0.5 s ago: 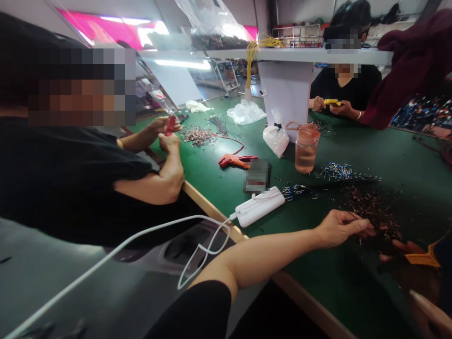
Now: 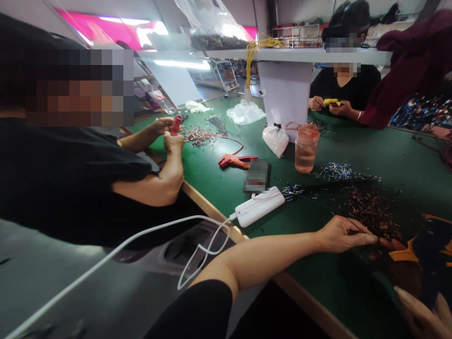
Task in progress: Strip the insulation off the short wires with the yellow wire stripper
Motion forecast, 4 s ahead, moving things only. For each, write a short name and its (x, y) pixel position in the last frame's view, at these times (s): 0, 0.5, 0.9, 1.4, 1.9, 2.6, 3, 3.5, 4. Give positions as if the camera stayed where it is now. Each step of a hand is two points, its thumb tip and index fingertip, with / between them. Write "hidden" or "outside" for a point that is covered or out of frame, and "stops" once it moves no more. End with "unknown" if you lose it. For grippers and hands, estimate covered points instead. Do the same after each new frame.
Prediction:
yellow and navy wire stripper: (429, 253) (421, 248) (415, 243) (401, 238) (380, 233) (384, 230) (399, 247) (398, 250) (395, 253)
short black wire: (357, 231) (356, 231) (343, 209) (343, 214) (344, 224) (346, 219) (350, 225) (335, 193) (340, 201)
left hand: (378, 242)/(378, 245) (377, 243)/(377, 241) (371, 220)/(364, 224) (389, 250)/(384, 257) (397, 269)/(393, 274) (392, 258)/(381, 262) (394, 267)/(382, 274) (363, 207)/(361, 209) (369, 213)/(364, 216)

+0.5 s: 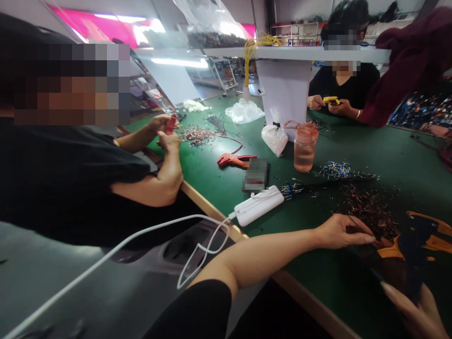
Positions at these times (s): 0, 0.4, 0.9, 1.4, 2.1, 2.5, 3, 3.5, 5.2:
yellow and navy wire stripper: (421, 246) (415, 241) (400, 236) (380, 232) (384, 228) (399, 245) (397, 249) (395, 251) hidden
short black wire: (356, 230) (343, 208) (343, 213) (345, 222) (346, 218) (350, 223) (335, 192) (340, 200) (344, 205)
left hand: (377, 241)/(376, 240) (371, 219)/(365, 223) (389, 248)/(383, 255) (397, 267)/(393, 272) (391, 256)/(380, 260) (394, 265)/(382, 272) (363, 205)/(361, 208) (369, 212)/(364, 215) (366, 215)/(365, 218)

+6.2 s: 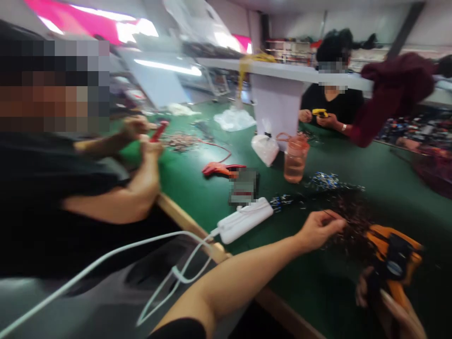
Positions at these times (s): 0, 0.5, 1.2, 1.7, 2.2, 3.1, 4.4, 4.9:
yellow and navy wire stripper: (394, 263) (384, 260) (382, 260) (381, 261) (388, 257) (379, 263) (385, 259) (381, 262)
short black wire: (327, 214) (325, 218) (320, 236) (322, 243) (321, 236) (327, 218) (325, 216) (324, 214)
left hand: (350, 223)/(345, 227) (350, 226)/(346, 230) (361, 251)/(361, 256) (366, 260)/(367, 266) (361, 247)/(361, 254) (355, 229)/(347, 233) (352, 225)/(344, 230) (352, 225)/(344, 228)
right hand: (375, 292)/(362, 281) (371, 292)/(356, 268) (367, 287)/(353, 279) (365, 284)/(354, 287) (375, 277)/(365, 278) (375, 296)/(357, 286) (379, 289)/(358, 276) (371, 297)/(355, 285)

